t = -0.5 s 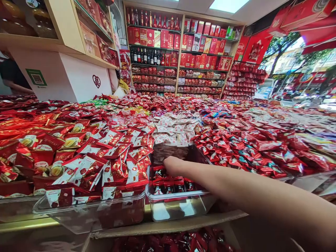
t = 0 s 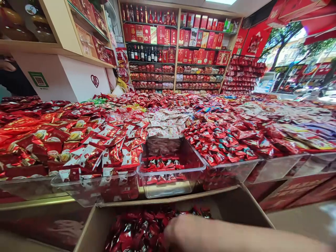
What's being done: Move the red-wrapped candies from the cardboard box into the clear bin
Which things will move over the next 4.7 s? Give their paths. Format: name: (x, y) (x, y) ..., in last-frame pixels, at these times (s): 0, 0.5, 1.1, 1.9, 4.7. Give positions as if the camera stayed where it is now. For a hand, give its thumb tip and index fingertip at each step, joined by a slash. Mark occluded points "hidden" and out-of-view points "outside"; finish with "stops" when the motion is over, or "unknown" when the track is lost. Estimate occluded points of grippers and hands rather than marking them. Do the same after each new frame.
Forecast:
red and black wrapped candy: hidden hidden (181, 243) (169, 235) (173, 244)
right hand: outside outside (184, 229)/(187, 235) (175, 251)/(179, 237) outside/(174, 237)

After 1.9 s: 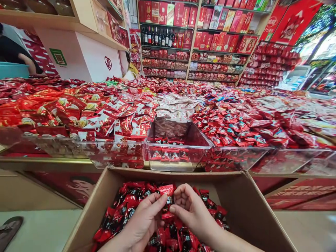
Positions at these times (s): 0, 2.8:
red and black wrapped candy: (167, 196) (170, 206)
left hand: (168, 195)/(167, 198) (169, 195)/(161, 201)
right hand: (171, 208)/(176, 199) (177, 222)/(171, 203)

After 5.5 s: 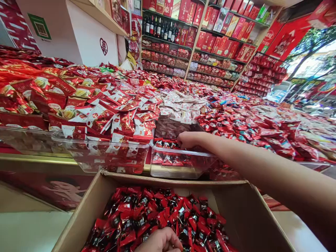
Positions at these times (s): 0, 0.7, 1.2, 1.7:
right hand: (184, 149)/(182, 148) outside/(178, 241) (180, 221)/(183, 217) (186, 204)/(189, 212)

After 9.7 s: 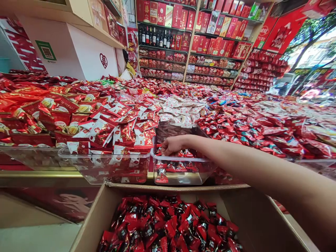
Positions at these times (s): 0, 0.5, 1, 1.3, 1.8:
red and black wrapped candy: hidden hidden hidden (180, 232) (185, 242)
right hand: (165, 158)/(165, 158) outside unknown

